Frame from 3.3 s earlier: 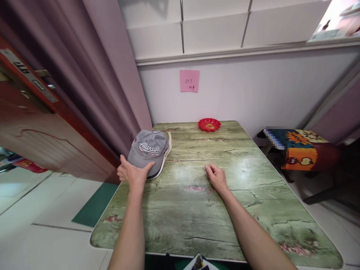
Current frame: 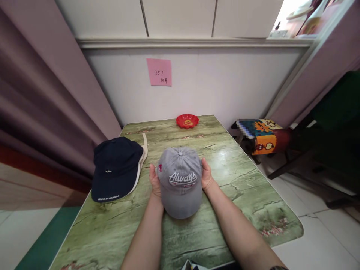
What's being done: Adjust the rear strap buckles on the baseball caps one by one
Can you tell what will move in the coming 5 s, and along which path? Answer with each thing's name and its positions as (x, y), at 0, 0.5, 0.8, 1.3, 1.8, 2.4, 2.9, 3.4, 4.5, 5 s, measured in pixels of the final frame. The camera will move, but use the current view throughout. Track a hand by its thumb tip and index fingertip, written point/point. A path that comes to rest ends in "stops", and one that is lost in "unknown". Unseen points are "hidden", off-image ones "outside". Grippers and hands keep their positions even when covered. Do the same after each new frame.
gray baseball cap: (181, 181) (178, 182) (182, 173) (180, 162) (177, 164) (177, 158) (181, 157) (179, 156) stops
left hand: (152, 164)/(170, 157) (150, 162)/(165, 158) (155, 160)/(164, 155) (160, 159)/(165, 156) (157, 160)/(155, 160) (163, 162)/(159, 160) (171, 162)/(170, 158) (163, 163)/(164, 160) (176, 163)/(175, 162) (181, 165)/(180, 161)
right hand: (200, 158)/(187, 159) (195, 183)/(185, 169) (195, 167)/(191, 158) (199, 158)/(196, 157) (193, 168)/(188, 154) (190, 170)/(185, 155) (181, 170)/(178, 167) (202, 157)/(198, 159) (178, 163)/(180, 165) (182, 161)/(182, 165)

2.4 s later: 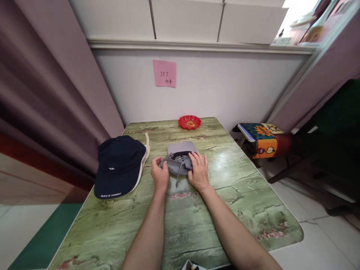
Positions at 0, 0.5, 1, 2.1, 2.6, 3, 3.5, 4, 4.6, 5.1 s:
left hand: (166, 162)/(162, 159) (174, 162)/(173, 157) (165, 162)/(167, 159) (178, 163)/(177, 162) (184, 165)/(182, 161) (179, 162)/(177, 158) (181, 164)/(178, 160) (181, 164)/(178, 159) (184, 166)/(181, 160) (184, 166)/(182, 161)
right hand: (192, 171)/(188, 155) (184, 170)/(180, 167) (205, 158)/(201, 159) (181, 163)/(182, 165) (184, 161)/(184, 165) (189, 158)/(184, 163) (185, 162)/(188, 167) stops

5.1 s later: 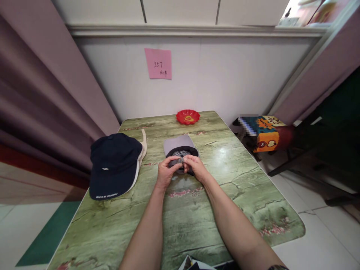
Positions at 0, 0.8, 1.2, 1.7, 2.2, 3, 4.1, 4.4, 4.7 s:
left hand: (181, 164)/(179, 159) (181, 164)/(179, 159) (181, 165)/(179, 159) (181, 165)/(179, 160) (183, 167)/(181, 160) (161, 158)/(161, 161) (171, 160)/(173, 163) (168, 160)/(171, 162) (172, 160)/(172, 159)
right hand: (184, 159)/(184, 163) (182, 161)/(183, 165) (182, 160)/(182, 163) (184, 161)/(184, 161) (183, 162)/(183, 163) (184, 160)/(182, 162) (177, 163)/(178, 161) (179, 165)/(181, 155) (180, 163)/(184, 162)

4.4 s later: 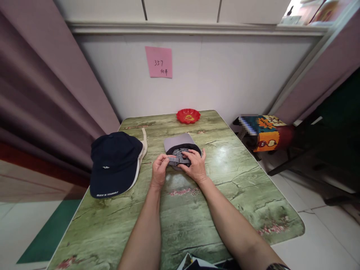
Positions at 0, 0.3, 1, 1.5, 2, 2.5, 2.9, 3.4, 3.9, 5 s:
left hand: (169, 158)/(172, 160) (172, 159)/(173, 158) (177, 164)/(179, 162) (179, 163)/(178, 158) (178, 164)/(179, 159) (179, 164)/(180, 159) (180, 166)/(181, 161) (181, 167)/(182, 162) (180, 166)/(180, 161) (174, 161)/(175, 159)
right hand: (179, 163)/(182, 154) (181, 162)/(184, 161) (175, 165)/(174, 159) (182, 158)/(183, 157) (183, 157)/(182, 159) (182, 160)/(185, 164) (182, 161)/(186, 165) (181, 165)/(186, 167) (181, 160)/(183, 161) (177, 164)/(177, 159)

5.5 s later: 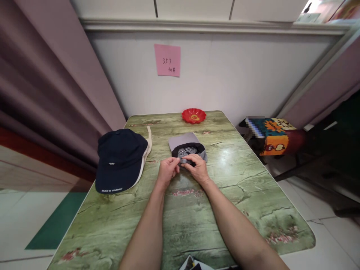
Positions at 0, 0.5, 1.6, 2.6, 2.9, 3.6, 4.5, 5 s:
left hand: (180, 159)/(180, 163) (179, 161)/(178, 164) (180, 162)/(179, 159) (182, 163)/(182, 159) (181, 162)/(182, 158) (183, 165)/(184, 159) (179, 163)/(180, 155) (180, 160)/(176, 166)
right hand: (182, 164)/(181, 160) (182, 164)/(182, 160) (185, 162)/(184, 155) (187, 158)/(187, 161) (186, 160)/(185, 160) (186, 160)/(185, 164) (181, 164)/(180, 158) (182, 164)/(181, 158)

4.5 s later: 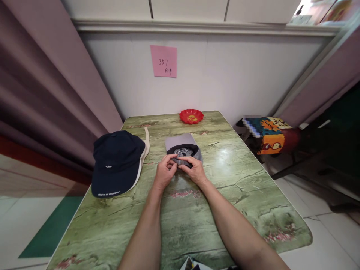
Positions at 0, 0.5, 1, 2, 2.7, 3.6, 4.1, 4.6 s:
left hand: (177, 164)/(178, 157) (178, 162)/(174, 167) (177, 162)/(173, 165) (166, 159)/(167, 160) (179, 165)/(179, 165) (173, 161)/(176, 157) (176, 164)/(177, 161) (177, 167)/(180, 164)
right hand: (179, 166)/(178, 159) (180, 165)/(179, 159) (179, 165)/(179, 160) (183, 161)/(184, 156) (185, 162)/(183, 163) (176, 172)/(177, 160) (178, 173)/(177, 165) (179, 166)/(180, 157)

